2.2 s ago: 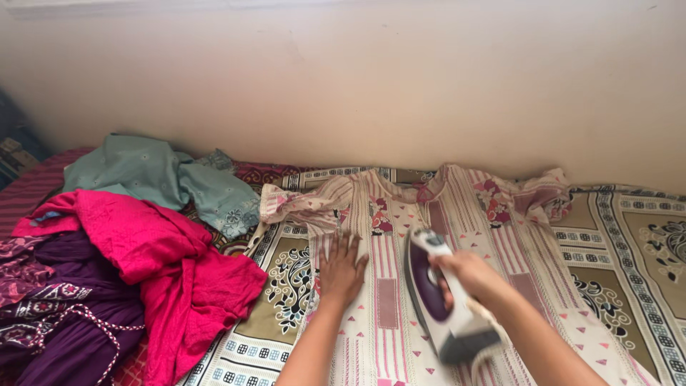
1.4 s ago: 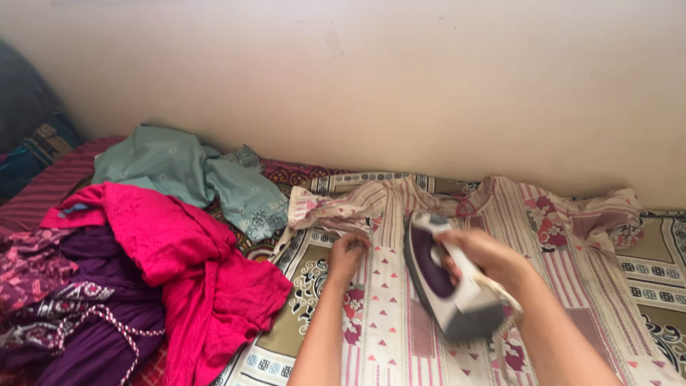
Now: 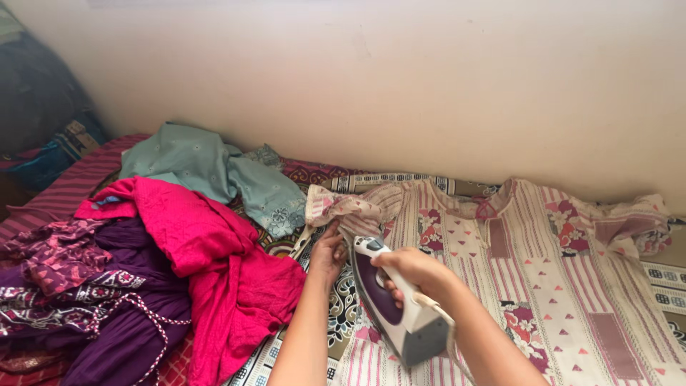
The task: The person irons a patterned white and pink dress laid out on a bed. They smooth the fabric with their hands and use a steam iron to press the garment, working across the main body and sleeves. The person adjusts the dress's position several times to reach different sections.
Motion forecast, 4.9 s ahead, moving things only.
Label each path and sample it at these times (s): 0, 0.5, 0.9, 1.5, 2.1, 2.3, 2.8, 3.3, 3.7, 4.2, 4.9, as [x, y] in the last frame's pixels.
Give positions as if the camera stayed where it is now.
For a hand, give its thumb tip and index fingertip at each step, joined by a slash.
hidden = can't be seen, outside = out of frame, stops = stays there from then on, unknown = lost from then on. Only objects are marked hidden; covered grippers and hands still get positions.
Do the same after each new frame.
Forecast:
white and purple steam iron: [393, 301] [386, 320] [399, 348] [578, 363] outside outside outside outside outside outside [601, 281]
white and pink patterned dress: [488, 300] [490, 301] [488, 315] [488, 315] [488, 315] [488, 315] [488, 315] [448, 295] [503, 305] [477, 294] [477, 294]
left hand: [341, 236]/[339, 219] [338, 236]/[337, 217] [346, 245]/[337, 228] [397, 304]/[375, 277] [390, 300]/[374, 275] [389, 297]/[375, 274] [568, 256]/[567, 250] [644, 236]/[627, 230] [630, 201]/[617, 198] [502, 252]/[498, 226] [455, 268]/[437, 242]
right hand: [374, 262]/[381, 274] [364, 277]/[370, 283] [384, 304]/[389, 314] [554, 309]/[556, 332] outside outside [649, 351]/[649, 361] [644, 375]/[647, 385] [667, 293]/[675, 315] outside [565, 240]/[562, 260]

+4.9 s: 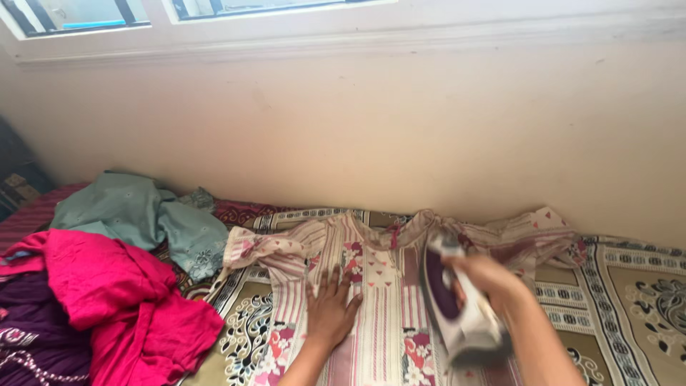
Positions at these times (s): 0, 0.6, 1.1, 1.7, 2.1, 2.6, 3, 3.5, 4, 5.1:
white and purple steam iron: [459, 298] [411, 309] [397, 312] [393, 304] [422, 336] [508, 350] [664, 366] outside stops
white and pink patterned dress: [402, 320] [402, 320] [402, 320] [402, 320] [402, 320] [402, 320] [402, 320] [396, 305] [404, 342] [383, 368]
left hand: [360, 295]/[346, 270] [348, 293]/[337, 269] [344, 293]/[333, 268] [341, 297]/[331, 271] [341, 297]/[329, 270] [334, 305]/[322, 279] [319, 319]/[300, 293] [286, 298]/[278, 305] [284, 343]/[270, 347] [309, 313]/[305, 304]
right hand: [447, 260]/[446, 279] [419, 265]/[421, 282] [412, 273]/[418, 287] [410, 262]/[413, 282] [438, 301]/[442, 314] [504, 302]/[514, 311] [637, 313]/[653, 321] [527, 329]/[530, 302] [533, 326]/[522, 317] [434, 321]/[418, 302]

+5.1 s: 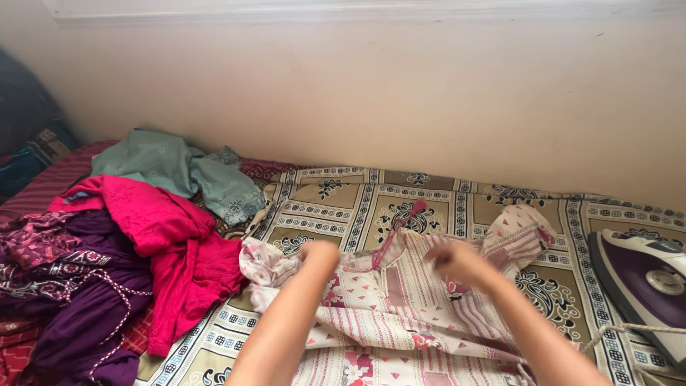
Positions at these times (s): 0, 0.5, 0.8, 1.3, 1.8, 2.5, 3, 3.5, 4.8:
white and purple steam iron: [656, 284] [656, 284] [656, 284] [656, 284] [656, 284] [656, 284] [656, 284] [656, 284] [448, 282]
white and pink patterned dress: [391, 320] [401, 331] [400, 323] [394, 324] [397, 320] [392, 324] [396, 316] [400, 311] [385, 322]
left hand: [327, 272]/[324, 265] [403, 248]/[397, 249] [401, 249]/[382, 228] [402, 252]/[405, 229] [405, 241]/[397, 231] [394, 234]/[392, 227] [382, 236]/[387, 235] [381, 233]/[386, 223] [378, 251]/[374, 243]
right hand: [440, 274]/[427, 260] [501, 267]/[487, 245] [548, 248]/[547, 236] [554, 204]/[552, 193] [517, 237]/[530, 219] [511, 228]/[500, 227] [542, 231]/[537, 208] [575, 209]/[592, 193] [432, 258]/[442, 247]

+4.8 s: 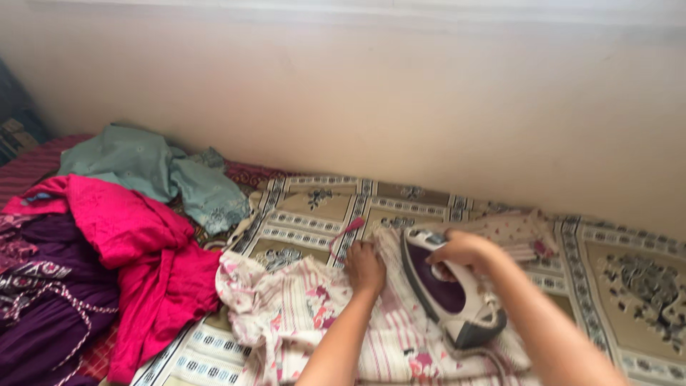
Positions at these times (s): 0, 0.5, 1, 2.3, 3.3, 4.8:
white and purple steam iron: [450, 286] [430, 256] [422, 262] [416, 255] [430, 254] hidden
white and pink patterned dress: [386, 327] [386, 327] [386, 327] [386, 327] [386, 327] [386, 307]
left hand: [377, 253]/[373, 244] [371, 252]/[367, 244] [362, 255]/[361, 249] [374, 262]/[370, 252] [380, 266]/[384, 241] [389, 243]/[387, 240]
right hand: [432, 260]/[441, 249] [413, 226]/[417, 231] [412, 238]/[418, 250] [405, 232]/[413, 241] [423, 235]/[432, 243] unknown

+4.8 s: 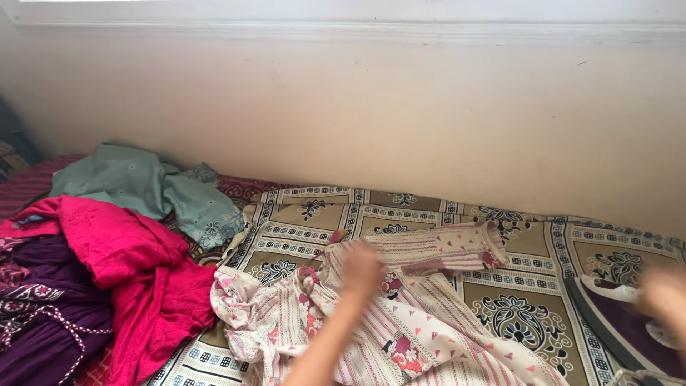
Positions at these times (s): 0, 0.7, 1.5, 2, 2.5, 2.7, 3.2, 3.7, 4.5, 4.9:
white and purple steam iron: hidden [649, 332] [649, 332] [649, 332] [649, 332] [649, 332] [649, 332] [649, 332] [649, 332] [654, 351]
white and pink patterned dress: [375, 327] [366, 328] [369, 320] [358, 322] [365, 325] [367, 308] [374, 297] [359, 309] [358, 317] [367, 327]
left hand: [376, 260]/[374, 257] [426, 323]/[427, 319] [433, 328]/[431, 320] [425, 287]/[415, 262] [400, 267]/[386, 258] [405, 249]/[387, 245] [390, 244]/[380, 229] [442, 328]/[441, 315] [453, 335]/[430, 322] [447, 347]/[433, 331]

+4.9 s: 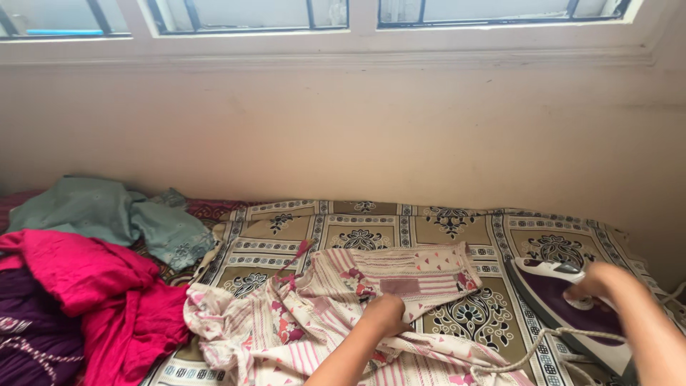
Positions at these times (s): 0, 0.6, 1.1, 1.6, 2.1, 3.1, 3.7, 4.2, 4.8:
white and purple steam iron: [576, 311] [470, 308] [484, 284] [486, 287] [500, 326] [465, 336] [435, 319] [427, 322] [436, 340]
white and pink patterned dress: [338, 324] [336, 324] [336, 328] [329, 332] [332, 328] [326, 346] [326, 341] [337, 354] [330, 346]
left hand: [409, 332]/[397, 320] [398, 329]/[395, 322] [395, 333]/[398, 327] [406, 343]/[393, 332] [391, 333]/[395, 330] [395, 340]/[390, 331] [397, 338]/[392, 331] [400, 334]/[392, 331] [388, 331]/[388, 325]
right hand: [557, 292]/[579, 286] [457, 261]/[469, 279] [474, 246]/[487, 271] [477, 248]/[493, 278] [484, 282]/[505, 303] [444, 302]/[470, 316] [419, 284]/[441, 302] [413, 283]/[431, 295] [421, 294]/[439, 309]

